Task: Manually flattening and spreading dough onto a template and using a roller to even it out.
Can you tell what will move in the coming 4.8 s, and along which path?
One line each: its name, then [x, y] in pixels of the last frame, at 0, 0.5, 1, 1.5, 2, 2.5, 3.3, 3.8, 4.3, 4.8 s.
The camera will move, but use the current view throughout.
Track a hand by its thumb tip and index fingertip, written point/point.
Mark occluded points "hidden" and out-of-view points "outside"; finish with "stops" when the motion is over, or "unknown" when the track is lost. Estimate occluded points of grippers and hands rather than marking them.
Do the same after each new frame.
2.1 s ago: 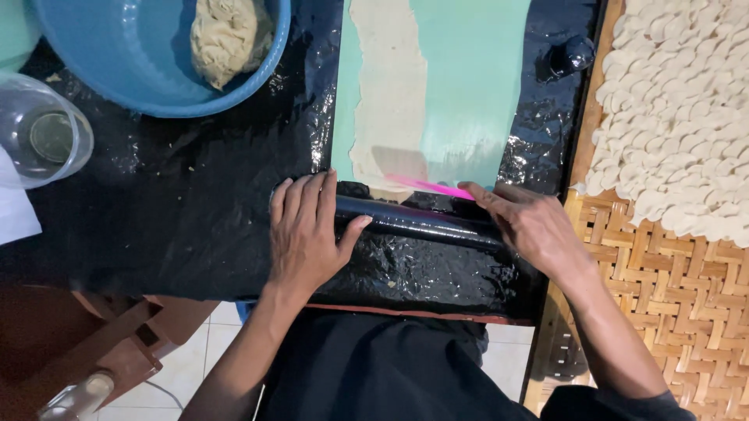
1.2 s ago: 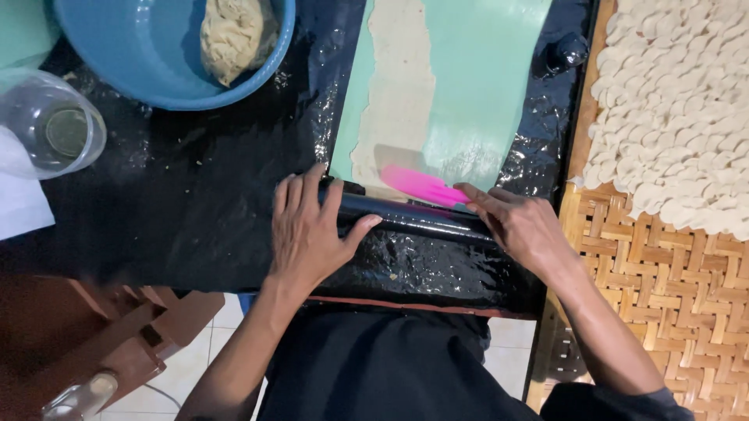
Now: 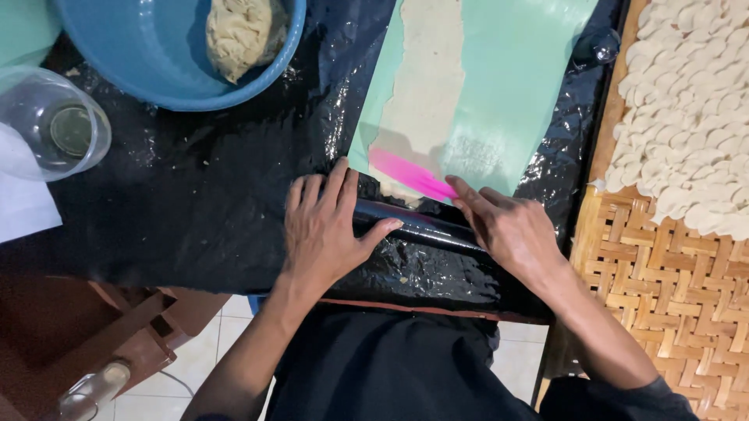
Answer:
pink spatula: [435, 187] [428, 202] [476, 191] [493, 185] [501, 214] [455, 213] [459, 166] [459, 143] [445, 163] [488, 217]
black rolling pin: [404, 225] [404, 225] [410, 226] [411, 236] [408, 237] [410, 240] [412, 246] [409, 244] [408, 248] [404, 248]
small dough scrap: [400, 196] [400, 196] [400, 196] [400, 196] [400, 196] [383, 204] [388, 149] [380, 142] [375, 155] [394, 164]
left hand: [398, 224]/[349, 169] [400, 228]/[350, 172] [401, 226]/[352, 172] [397, 237]/[354, 183] [393, 241]/[352, 187] [391, 248]/[348, 189] [390, 252]/[353, 199] [390, 254]/[354, 201] [388, 258]/[364, 206] [361, 257]/[363, 216]
right hand: [460, 206]/[450, 172] [456, 217]/[444, 189] [487, 211]/[496, 188] [507, 208]/[521, 197] [520, 229]/[534, 222] [471, 218]/[480, 216] [474, 177]/[490, 171] [492, 177]/[479, 132] [498, 188]/[463, 149] [517, 216]/[501, 187]

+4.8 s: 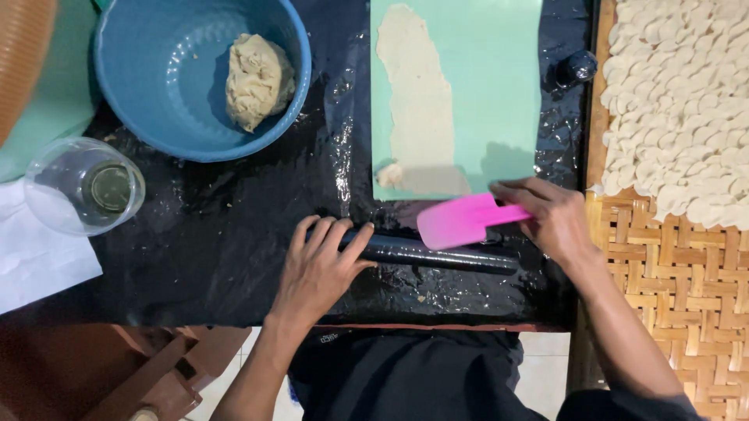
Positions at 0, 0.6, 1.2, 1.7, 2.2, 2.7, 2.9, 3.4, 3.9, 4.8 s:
pink spatula: [489, 216] [541, 109] [536, 114] [536, 114] [536, 114] [536, 114] [536, 114] [536, 114] [536, 114] [402, 161]
black rolling pin: [410, 251] [430, 202] [416, 173] [413, 124] [416, 176] [405, 129] [408, 127] [416, 157] [423, 202] [321, 145]
left hand: [370, 265]/[369, 225] [382, 225]/[373, 185] [385, 178]/[356, 127] [380, 148]/[363, 107] [389, 199]/[368, 148] [375, 94]/[341, 50] [384, 148]/[362, 104] [396, 187]/[371, 129] [389, 235]/[379, 196] [375, 216]/[358, 189]
right hand: [516, 213]/[497, 186] [529, 169]/[550, 136] [457, 149]/[465, 107] [467, 44]/[490, 7] [445, 159]/[461, 112] [451, 34]/outside [461, 23]/outside [449, 108]/[469, 69] [478, 205]/[495, 160] [456, 224]/[449, 213]

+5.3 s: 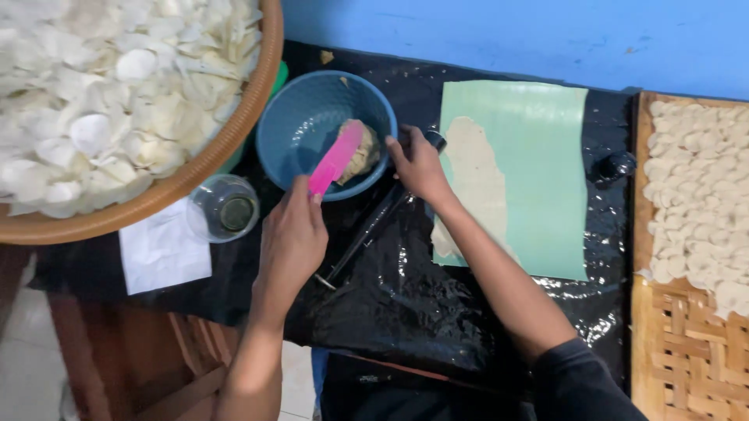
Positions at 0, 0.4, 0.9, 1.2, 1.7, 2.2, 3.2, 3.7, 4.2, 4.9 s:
pink spatula: [324, 175] [304, 183] [297, 141] [309, 132] [299, 131] [294, 115] [305, 180] [304, 187] [382, 245] [466, 293]
small dough portion: hidden hidden hidden hidden hidden hidden [370, 153] [360, 149] [426, 197] [512, 261]
blue plastic bowl: [328, 134] [330, 146] [328, 134] [327, 132] [325, 126] [326, 131] [325, 136] [313, 144] [317, 152] [317, 152]
large dough lump: [356, 151] [355, 175] [353, 166] [353, 170] hidden hidden [352, 183] [337, 181] stops
left hand: [320, 196]/[314, 184] [331, 172]/[300, 182] [327, 140]/[324, 145] [345, 135]/[337, 136] [344, 132]/[343, 137] [338, 128]/[337, 129] [346, 159]/[324, 171] [328, 162]/[323, 184] [384, 237]/[382, 251] [449, 316]/[476, 274]
right hand: [392, 140]/[402, 131] [377, 180]/[390, 170] [362, 183]/[366, 170] [357, 181]/[362, 170] [355, 180]/[360, 161] [353, 182]/[359, 166] [349, 188]/[359, 175] [344, 190]/[346, 179] [500, 253]/[514, 239] [546, 287]/[560, 271]

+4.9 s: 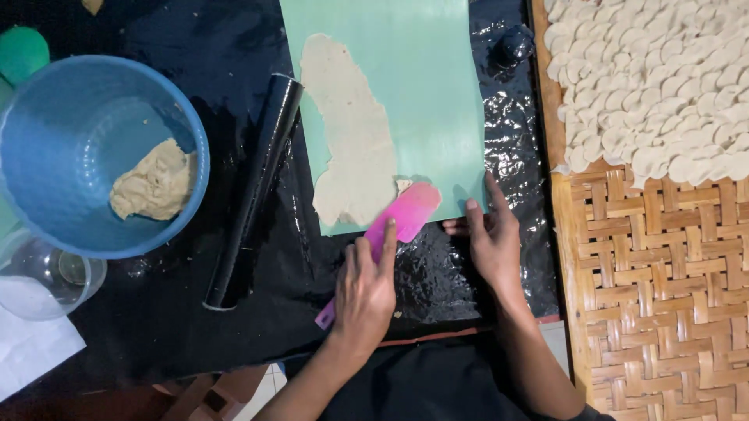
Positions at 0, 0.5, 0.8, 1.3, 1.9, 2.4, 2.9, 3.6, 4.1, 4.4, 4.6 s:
pink spatula: [384, 240] [393, 243] [382, 228] [156, 211] [141, 186] stops
black rolling pin: [253, 192] [253, 192] [253, 192] [253, 192] [247, 194] [385, 204] [389, 207] [387, 201] [383, 202] [384, 190] [384, 182]
small dough portion: [418, 194] [420, 196] [416, 195] [397, 194] [397, 194] [397, 194] [397, 194] [391, 182] [389, 216] [392, 210] [392, 207]
left hand: [374, 268]/[386, 217] [393, 271]/[392, 232] [380, 258]/[373, 217] [175, 223]/[148, 198] [264, 226]/[229, 191] [355, 227]/[361, 188] [390, 230]/[367, 179] [395, 211]/[365, 153] [363, 220]/[361, 186] [366, 212]/[359, 173] [378, 192]/[351, 142]
right hand: [470, 201]/[486, 172] [467, 200]/[487, 172] [462, 199]/[489, 169] [467, 199]/[493, 169] [464, 205]/[485, 174] [501, 176]/[521, 147] [433, 186]/[442, 140] [430, 162]/[458, 111] [448, 185]/[456, 155] [437, 170]/[448, 132] [434, 142]/[441, 104]

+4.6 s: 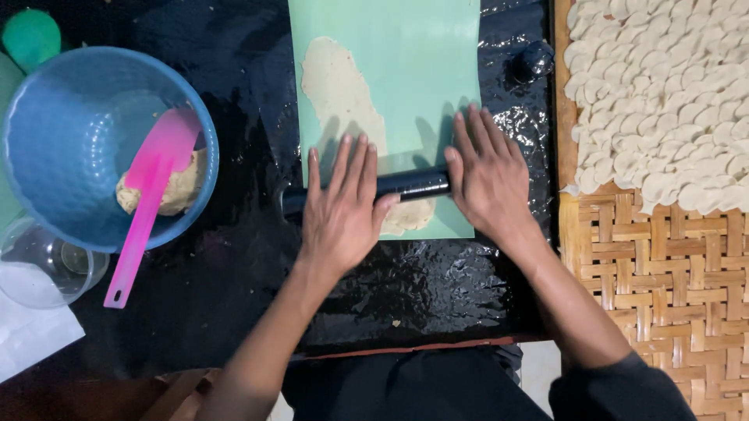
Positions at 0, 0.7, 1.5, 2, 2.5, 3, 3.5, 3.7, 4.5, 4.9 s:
black rolling pin: [401, 187] [402, 145] [403, 183] [401, 145] [405, 126] [408, 212] [414, 233] [412, 229] [408, 188] [415, 218]
small dough portion: [408, 213] [416, 191] [414, 203] [415, 187] [416, 170] stops
left hand: [394, 196]/[369, 145] [385, 168]/[385, 129] [399, 179]/[371, 132] [389, 80]/[350, 26] [388, 151]/[389, 109] [398, 231]/[402, 192] [375, 255]/[398, 225] [376, 249]/[394, 216] [400, 162]/[374, 112] [406, 235]/[384, 184]
right hand: [453, 150]/[462, 112] [472, 64]/[474, 49] [445, 167]/[461, 122] [450, 72]/[468, 30] [476, 18]/[475, 13] [449, 188]/[454, 168] [441, 248]/[461, 198] [443, 249]/[468, 196] [446, 144]/[457, 100] [448, 216]/[468, 164]

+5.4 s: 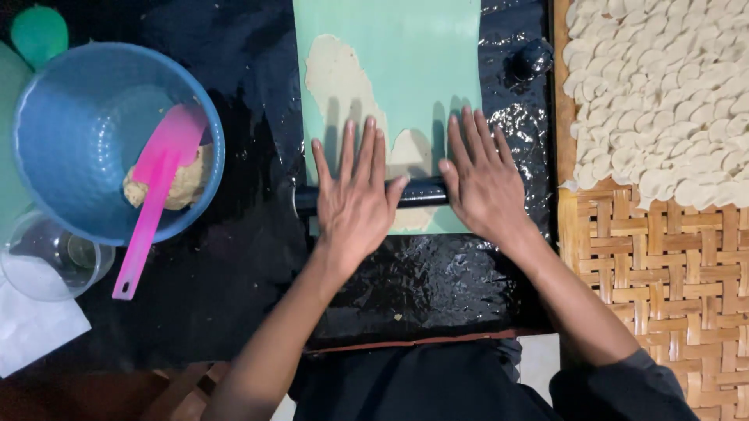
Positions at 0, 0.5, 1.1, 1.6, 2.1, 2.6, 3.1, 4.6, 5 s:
black rolling pin: [407, 193] [409, 162] [415, 187] [398, 165] [393, 115] [405, 107] [402, 142] [395, 116] [397, 126]
small dough portion: [411, 170] [423, 196] [423, 196] [400, 178] [405, 160] [414, 191] stops
left hand: [405, 180]/[376, 131] [400, 115]/[374, 82] [397, 207]/[385, 173] [391, 175]/[362, 126] [394, 67]/[353, 11] [392, 100]/[372, 75] [377, 162]/[386, 114] [394, 81]/[371, 46] [391, 150]/[384, 106]
right hand: [443, 163]/[458, 117] [457, 72]/[475, 38] [458, 178]/[466, 155] [427, 163]/[446, 112] [426, 52]/[441, 5] [430, 26]/outside [439, 62]/[499, 12] [463, 21]/outside [480, 110]/[465, 98]

